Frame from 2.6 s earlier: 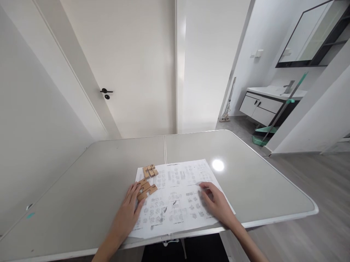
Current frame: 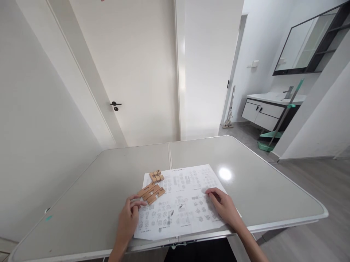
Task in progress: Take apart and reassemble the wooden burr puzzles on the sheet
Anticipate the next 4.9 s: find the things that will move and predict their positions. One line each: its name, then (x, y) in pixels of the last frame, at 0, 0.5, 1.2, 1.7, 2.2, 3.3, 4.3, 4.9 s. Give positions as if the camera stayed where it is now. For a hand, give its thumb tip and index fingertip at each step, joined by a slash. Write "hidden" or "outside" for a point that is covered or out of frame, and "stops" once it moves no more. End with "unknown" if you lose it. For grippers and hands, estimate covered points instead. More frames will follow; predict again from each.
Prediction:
small light wooden burr puzzle: (156, 176) (159, 176) (160, 169) (195, 198) (195, 195) (194, 192) (195, 193) (178, 191)
left hand: (136, 204)/(139, 201) (165, 178)/(160, 170) (164, 169)/(162, 169) (200, 197)/(201, 190) (198, 209)/(194, 184) (197, 204)/(193, 183) (203, 210)/(198, 188) (186, 200)/(179, 185)
right hand: (210, 193)/(207, 194) (211, 192)/(206, 193) (210, 191)/(206, 192) (210, 190)/(205, 192) (210, 191)/(206, 191) (204, 195)/(199, 192) (201, 188)/(197, 191) (193, 201)/(193, 193)

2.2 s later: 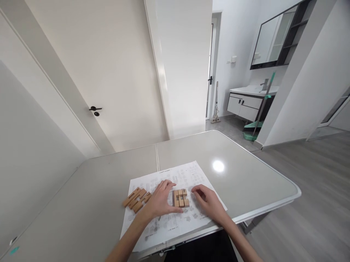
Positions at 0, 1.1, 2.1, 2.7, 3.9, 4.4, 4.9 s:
small light wooden burr puzzle: (180, 198) (176, 197) (176, 199) (162, 198) (167, 213) (163, 210) (171, 195)
short light wooden puzzle block: hidden (183, 196) (182, 194) (178, 200) (172, 213) hidden hidden
left hand: (184, 214)/(180, 187) (181, 209)/(177, 187) (185, 215)/(180, 192) (170, 206)/(165, 191) (175, 221)/(173, 200) (173, 224)/(169, 199) (168, 213)/(163, 187)
right hand: (195, 192)/(192, 192) (185, 199)/(181, 196) (182, 192)/(180, 196) (178, 205)/(179, 197) (178, 211)/(171, 212) (171, 207)/(172, 211) (180, 191)/(183, 203)

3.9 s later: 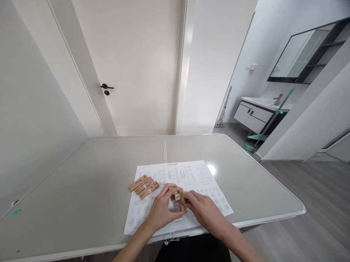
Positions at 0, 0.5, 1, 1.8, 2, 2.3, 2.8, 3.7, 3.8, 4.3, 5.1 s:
small light wooden burr puzzle: (179, 200) (179, 197) (187, 184) (208, 161) stops
flat wooden slat with long slot: (138, 183) (138, 183) (138, 183) (148, 179) (167, 181) (171, 183) (171, 181) (174, 172) (174, 171) (173, 172) (181, 177)
flat notched wooden slat: (144, 186) (144, 186) (144, 186) (153, 183) (172, 186) (180, 187) stops
flat notched wooden slat with black mark: (149, 190) (149, 190) (149, 190) (157, 187) (176, 190) (183, 191) (186, 192) (188, 180) (186, 180) (187, 179) (180, 173)
left hand: (184, 210)/(184, 190) (185, 211)/(182, 188) (179, 201)/(176, 175) (155, 192)/(149, 179) (173, 194)/(166, 179) (172, 186)/(168, 187) (170, 180)/(168, 188) (171, 176)/(173, 175) (173, 177)/(173, 176) (170, 181)/(170, 180) (177, 185)/(179, 180)
right hand: (189, 201)/(181, 200) (185, 195)/(184, 200) (194, 182)/(194, 194) (200, 190)/(198, 188) (192, 200)/(190, 201) (188, 198)/(190, 186) (181, 199)/(189, 181) (195, 187)/(192, 193) (194, 184)/(189, 190) (194, 182)/(189, 189) (186, 179)/(183, 184)

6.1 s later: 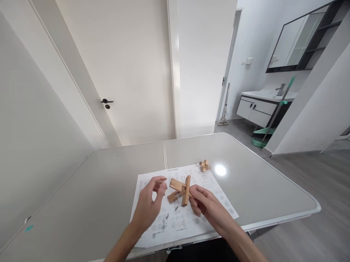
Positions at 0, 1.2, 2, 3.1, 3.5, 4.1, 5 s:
flat wooden slat with long slot: (186, 191) (177, 192) (171, 194) (151, 198) (154, 198) (176, 191) (187, 202)
flat notched wooden slat: (174, 196) hidden hidden (178, 194) (178, 195) (192, 192) (188, 205)
flat notched wooden slat with black mark: (180, 186) (184, 187) (177, 190) (151, 193) (155, 191) (179, 184) (186, 196)
left hand: (165, 186)/(168, 183) (177, 194)/(176, 181) (175, 198)/(172, 184) (151, 200)/(144, 191) (155, 200)/(150, 194) (179, 196)/(174, 187) (193, 213)/(181, 184)
right hand: (191, 187)/(194, 200) (184, 192)/(184, 209) (182, 197)/(174, 204) (177, 198)/(179, 186) (177, 201)/(179, 185) (198, 203)/(194, 182) (191, 214)/(191, 192)

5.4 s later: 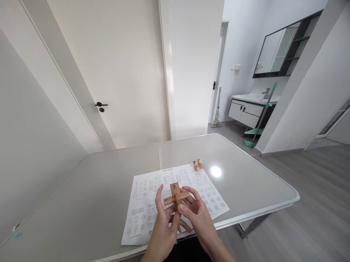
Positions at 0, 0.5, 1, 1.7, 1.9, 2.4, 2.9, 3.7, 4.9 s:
flat wooden slat with long slot: (176, 198) (200, 185) (203, 180) stops
flat notched wooden slat: (177, 199) (201, 186) (203, 178) stops
flat notched wooden slat with black mark: (176, 193) (199, 182) (203, 178) stops
left hand: (181, 206)/(163, 186) (155, 206)/(153, 198) (136, 208)/(138, 207) stops
right hand: (182, 205)/(182, 188) (198, 189)/(203, 180) (204, 182)/(215, 174) (205, 194)/(205, 198) stops

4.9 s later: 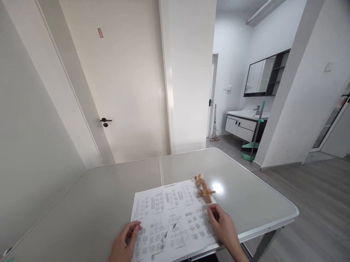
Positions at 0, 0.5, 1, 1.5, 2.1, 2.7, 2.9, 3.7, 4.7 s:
small light wooden burr puzzle: (200, 180) (200, 180) (197, 178) (170, 200) (180, 203) (181, 199) (179, 203) (177, 217) (183, 193)
left hand: (139, 227)/(141, 226) (139, 228)/(141, 227) (139, 229)/(141, 229) (163, 213)/(166, 200) (187, 220)/(185, 191) (188, 211)/(183, 189) (185, 216)/(182, 199) (183, 235)/(176, 227) (154, 210)/(150, 200)
right hand: (208, 209)/(208, 214) (208, 179)/(208, 182) (196, 177)/(197, 174) (175, 199)/(177, 201) (186, 214)/(185, 222) (184, 205)/(187, 205) (181, 212)/(183, 213) (183, 228)/(190, 224) (187, 200)/(191, 206)

